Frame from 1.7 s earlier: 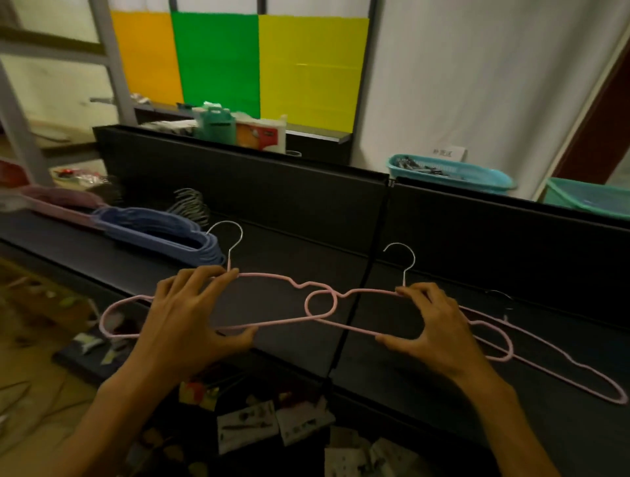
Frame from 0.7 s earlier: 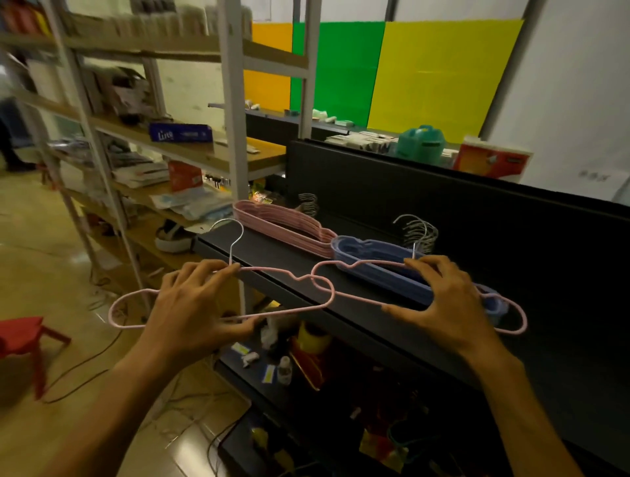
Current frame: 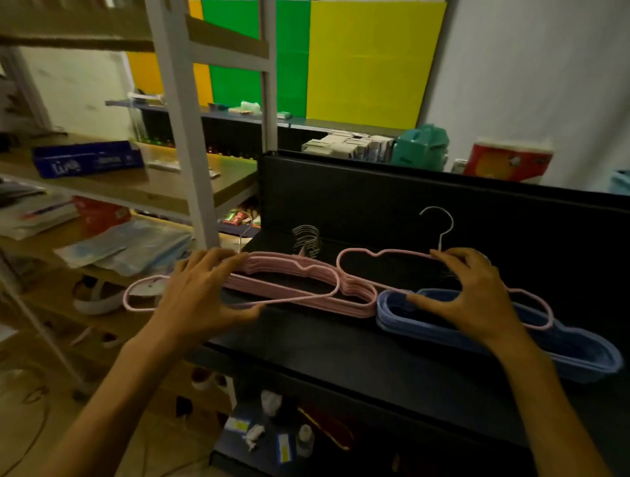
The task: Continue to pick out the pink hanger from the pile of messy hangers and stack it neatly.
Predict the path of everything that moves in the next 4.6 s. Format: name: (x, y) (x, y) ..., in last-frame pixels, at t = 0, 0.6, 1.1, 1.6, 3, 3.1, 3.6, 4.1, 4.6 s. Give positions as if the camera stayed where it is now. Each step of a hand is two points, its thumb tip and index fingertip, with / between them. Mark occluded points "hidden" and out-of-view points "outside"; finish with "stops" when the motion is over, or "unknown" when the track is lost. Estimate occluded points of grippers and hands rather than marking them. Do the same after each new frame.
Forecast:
pink hanger: (234, 282) (279, 265) (285, 270) hidden hidden hidden hidden hidden hidden
pink hanger: (441, 281) (456, 296) (450, 304) (356, 272) hidden hidden hidden hidden hidden
left hand: (263, 308)/(248, 252) (295, 287)/(298, 241) (297, 293)/(302, 243) (237, 276)/(241, 233) (256, 263)/(269, 224) (277, 271)/(291, 231) (487, 365)/(500, 302) outside outside
right hand: (412, 296)/(434, 252) (424, 303)/(464, 264) (413, 313)/(456, 271) (326, 287)/(355, 241) (320, 287)/(341, 253) (345, 301)/(367, 266) outside outside outside

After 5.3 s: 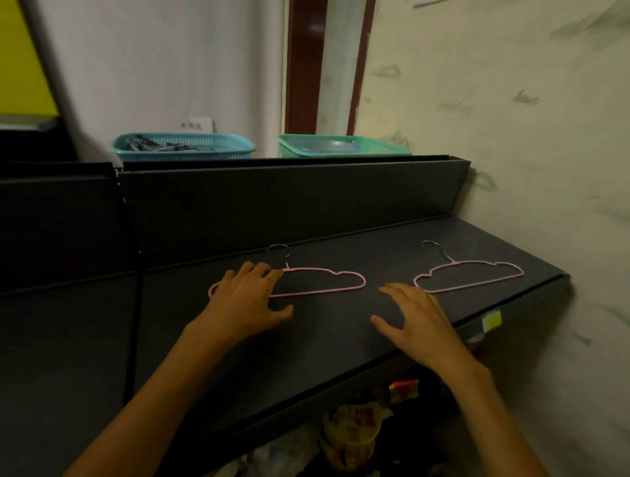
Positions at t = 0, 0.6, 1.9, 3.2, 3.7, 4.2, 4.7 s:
pink hanger: (287, 282) (287, 282) (372, 280) (310, 324) outside hidden hidden
pink hanger: (469, 274) (469, 274) (474, 273) (428, 270) (243, 350) outside outside
left hand: (296, 305)/(285, 263) (316, 296)/(291, 262) (419, 292)/(375, 254) (369, 331)/(309, 291) outside unknown
right hand: (373, 316)/(379, 282) (375, 278)/(371, 252) (466, 285)/(450, 257) (425, 293)/(402, 252) (227, 401)/(213, 319) outside outside

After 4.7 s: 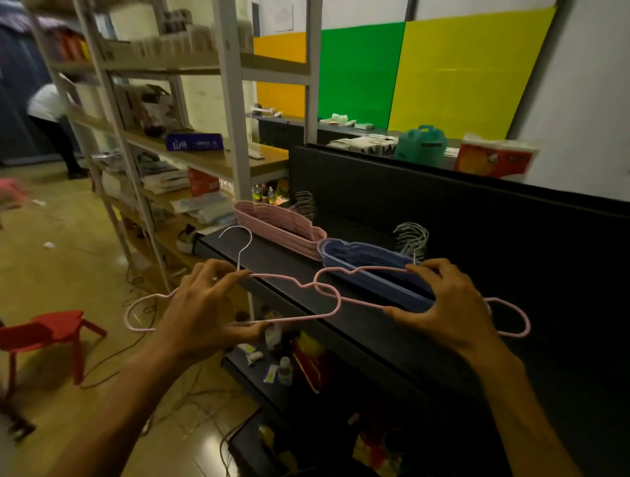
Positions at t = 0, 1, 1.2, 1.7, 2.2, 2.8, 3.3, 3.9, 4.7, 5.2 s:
pink hanger: (235, 299) (259, 209) (269, 211) (270, 213) hidden hidden hidden hidden hidden hidden
pink hanger: (419, 294) (360, 238) (357, 242) (357, 241) (298, 217) (267, 211) (266, 212) hidden hidden hidden
left hand: (270, 326)/(249, 276) (261, 218)/(279, 198) (269, 220)/(291, 200) (274, 226)/(287, 198) (240, 210)/(250, 182) (237, 210)/(253, 184) (245, 214)/(263, 187) (252, 228)/(272, 198) (245, 228)/(268, 197) (235, 225)/(257, 196)
right hand: (386, 311)/(407, 265) (335, 241)/(376, 223) (332, 241)/(375, 226) (333, 245)/(369, 223) (275, 224)/(306, 201) (251, 217)/(280, 198) (258, 219)/(284, 198) (285, 246)/(312, 214) (290, 250)/(312, 220) (280, 253)/(302, 222)

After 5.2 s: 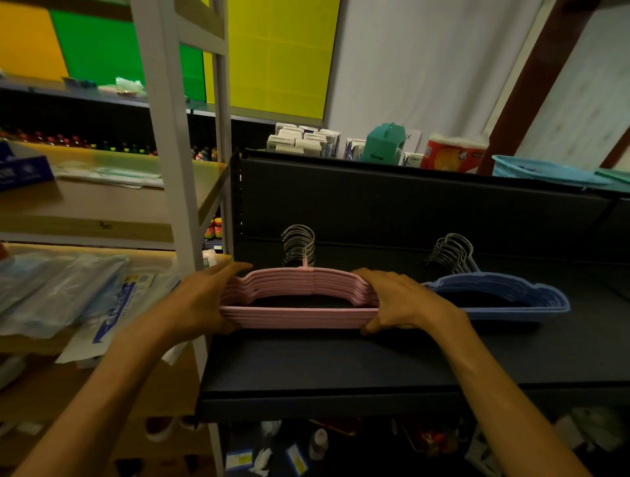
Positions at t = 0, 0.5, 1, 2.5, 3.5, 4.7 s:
stack of pink hangers: (302, 298) (304, 297) (305, 299) (294, 308) (296, 308) (295, 313)
left hand: (239, 322)/(253, 258) (243, 323)/(262, 262) (241, 329)/(236, 252) (239, 333)/(220, 271) (235, 342)/(229, 284) (229, 347)/(226, 287)
right hand: (360, 331)/(347, 273) (362, 327)/(347, 256) (369, 324)/(389, 257) (354, 338)/(389, 282) (360, 350)/(372, 296) (363, 353)/(376, 297)

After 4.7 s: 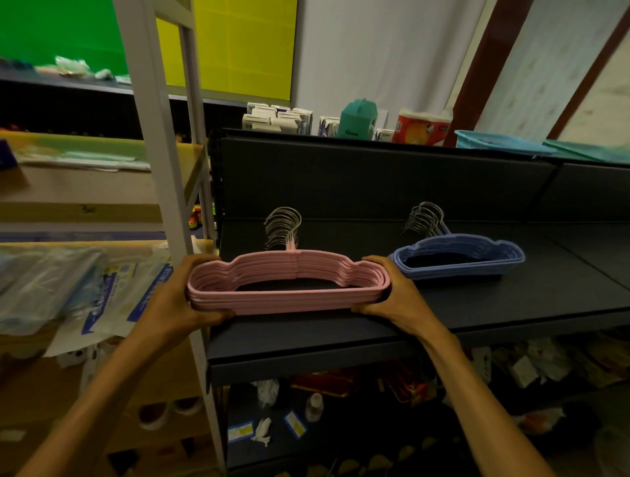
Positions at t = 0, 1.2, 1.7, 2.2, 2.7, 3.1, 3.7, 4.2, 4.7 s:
stack of pink hangers: (289, 282) (407, 275) (593, 314) outside outside outside (615, 252) stops
left hand: (230, 318)/(222, 261) (355, 305)/(361, 239) (588, 338)/(593, 278) outside outside outside outside outside outside
right hand: (354, 312)/(362, 261) (501, 319)/(520, 264) outside outside outside outside outside outside outside

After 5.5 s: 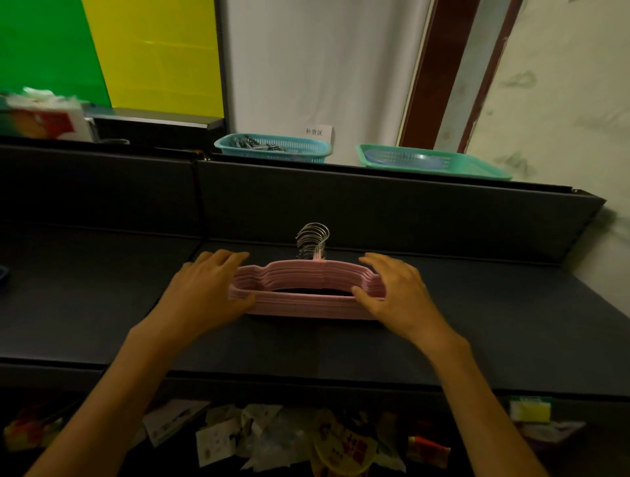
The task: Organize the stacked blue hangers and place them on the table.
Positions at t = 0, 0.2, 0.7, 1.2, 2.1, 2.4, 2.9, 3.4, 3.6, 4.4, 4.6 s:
stack of blue hangers: (3, 273) (3, 273) (3, 273) (3, 273) outside outside outside outside outside outside outside
left hand: (261, 292)/(250, 240) (211, 297)/(201, 245) outside outside outside outside outside outside outside outside outside
right hand: (351, 286)/(359, 252) (293, 293)/(303, 250) (24, 324)/(52, 273) outside outside outside outside outside outside outside outside

